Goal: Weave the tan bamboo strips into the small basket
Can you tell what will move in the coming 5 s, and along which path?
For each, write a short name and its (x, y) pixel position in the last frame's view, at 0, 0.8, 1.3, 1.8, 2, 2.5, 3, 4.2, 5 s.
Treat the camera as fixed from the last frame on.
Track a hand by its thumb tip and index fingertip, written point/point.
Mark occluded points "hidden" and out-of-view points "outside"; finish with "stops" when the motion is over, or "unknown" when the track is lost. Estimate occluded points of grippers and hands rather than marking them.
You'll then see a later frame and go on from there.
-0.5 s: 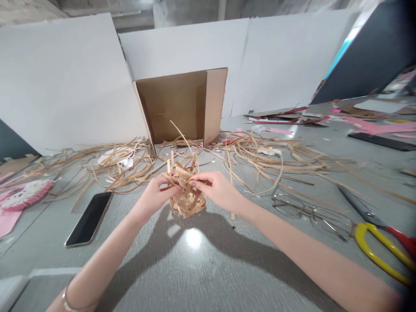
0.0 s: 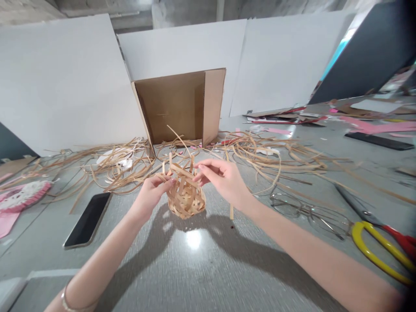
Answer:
left hand: (178, 179)/(176, 184) (179, 182)/(179, 174) (180, 183)/(178, 179) (177, 183)/(176, 179) (180, 186)/(180, 178) (180, 184)/(179, 182) (184, 189)/(184, 186) (186, 189)/(186, 190) (165, 173)/(162, 168)
right hand: (197, 166)/(192, 171) (189, 181)/(188, 179) (188, 185)/(185, 180) (191, 186)/(184, 179) (190, 186)/(183, 182) (188, 185)/(180, 184) (190, 185)/(183, 187) (189, 186)/(185, 190) (192, 186)/(193, 168)

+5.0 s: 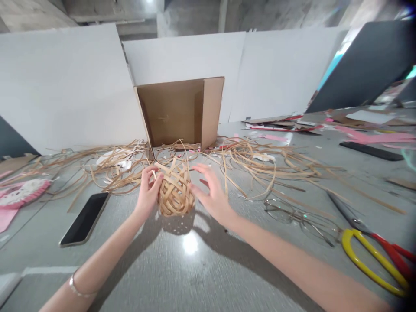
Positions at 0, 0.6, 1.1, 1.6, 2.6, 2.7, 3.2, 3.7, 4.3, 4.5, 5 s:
small woven bamboo basket: (176, 192) (172, 179) (175, 181) (173, 184) (175, 180) (175, 180) (176, 179) (172, 184) (172, 181) (174, 181) (178, 177)
left hand: (162, 175)/(159, 170) (175, 191)/(161, 173) (179, 195)/(171, 178) (177, 196)/(158, 175) (180, 198)/(167, 177) (179, 198)/(168, 178) (181, 198)/(171, 179) (168, 191)/(161, 178) (177, 199)/(157, 178) (178, 197)/(159, 177) (172, 197)/(160, 178)
right hand: (187, 189)/(189, 171) (180, 200)/(184, 177) (180, 202)/(185, 181) (180, 206)/(183, 185) (182, 202)/(188, 181) (182, 202)/(187, 182) (181, 202)/(188, 182) (180, 207)/(184, 184) (179, 205)/(188, 182) (180, 203)/(189, 186) (185, 195)/(184, 174)

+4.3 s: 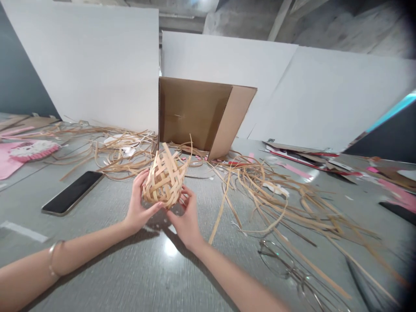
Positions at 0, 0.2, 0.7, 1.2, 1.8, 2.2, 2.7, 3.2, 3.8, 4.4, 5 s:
small woven bamboo basket: (164, 182) (167, 182) (171, 180) (172, 183) (169, 185) (170, 186) (172, 190) (172, 194) stops
left hand: (163, 202)/(149, 174) (165, 200)/(153, 173) (159, 198)/(153, 174) (155, 196)/(154, 185) (156, 190)/(154, 173) (155, 194)/(158, 177) (159, 198)/(160, 179) (169, 194)/(171, 185) (169, 194)/(169, 195) (168, 193)/(167, 194) (167, 190)/(168, 190)
right hand: (163, 208)/(180, 188) (165, 207)/(181, 193) (171, 201)/(179, 178) (173, 199)/(179, 179) (172, 202)/(180, 178) (174, 202)/(180, 178) (185, 197)/(190, 182) (188, 198)/(178, 192) (181, 198)/(175, 194) (182, 201)/(174, 188) (189, 192)/(172, 192)

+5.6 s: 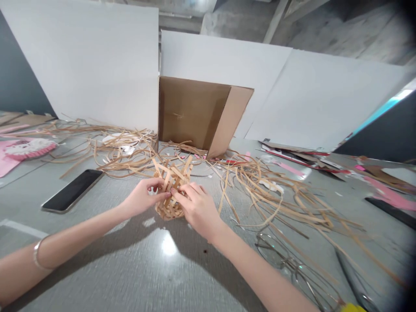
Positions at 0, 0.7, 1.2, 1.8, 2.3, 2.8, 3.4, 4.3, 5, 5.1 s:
small woven bamboo basket: (170, 193) (171, 190) (173, 194) (173, 197) (174, 198) (175, 199) (176, 200) (181, 208) (182, 211) (181, 212)
left hand: (171, 193)/(172, 191) (170, 192)/(172, 184) (164, 184)/(164, 185) (171, 205)/(170, 191) (172, 210)/(174, 202) (174, 214)/(175, 191) (172, 214)/(177, 207) (169, 219)/(179, 200) (171, 224)/(186, 206) (170, 223)/(185, 205)
right hand: (179, 197)/(170, 190) (181, 196)/(171, 195) (183, 195)/(192, 184) (177, 196)/(184, 188) (180, 193)/(184, 187) (179, 194)/(182, 189) (178, 193)/(182, 189) (195, 187)/(193, 167) (194, 196)/(194, 190) (193, 196)/(190, 189)

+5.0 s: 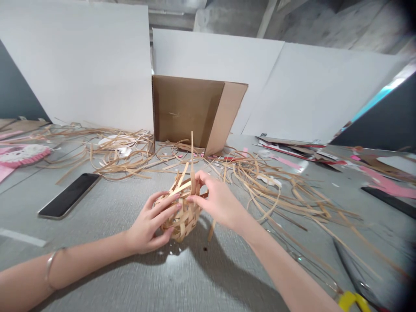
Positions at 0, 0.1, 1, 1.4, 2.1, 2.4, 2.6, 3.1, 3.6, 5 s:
left hand: (169, 225)/(183, 206) (169, 224)/(183, 205) (170, 215)/(169, 193) (170, 216)/(171, 198) (171, 219)/(173, 200) (170, 214)/(172, 196) (169, 213)/(174, 196) (171, 214)/(174, 201) (172, 217)/(175, 201) (175, 223)/(171, 198)
right hand: (191, 195)/(191, 190) (190, 195)/(187, 189) (191, 185)/(183, 182) (189, 187)/(183, 184) (191, 187)/(189, 187) (192, 188)/(190, 186) (185, 198)/(185, 184) (185, 199)/(184, 189) (186, 199)/(181, 189) (180, 196)/(175, 194)

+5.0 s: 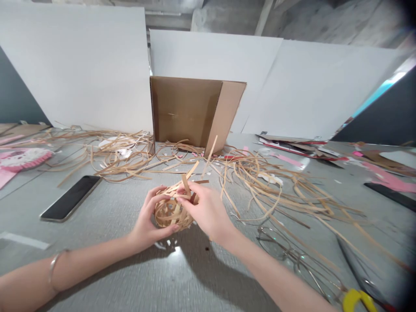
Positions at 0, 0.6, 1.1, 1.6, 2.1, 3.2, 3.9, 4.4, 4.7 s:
left hand: (176, 223)/(171, 198) (174, 218)/(170, 200) (173, 219)/(173, 199) (167, 215)/(174, 199) (166, 209)/(173, 193) (168, 219)/(177, 205) (177, 199)/(175, 203) (174, 197)/(175, 200) (172, 194)/(174, 196)
right hand: (180, 196)/(175, 194) (178, 197)/(173, 196) (180, 196)/(173, 195) (179, 197)/(173, 198) (191, 187)/(183, 177) (184, 201)/(179, 199) (170, 212)/(178, 207) (180, 209)/(183, 206) (181, 205)/(184, 205)

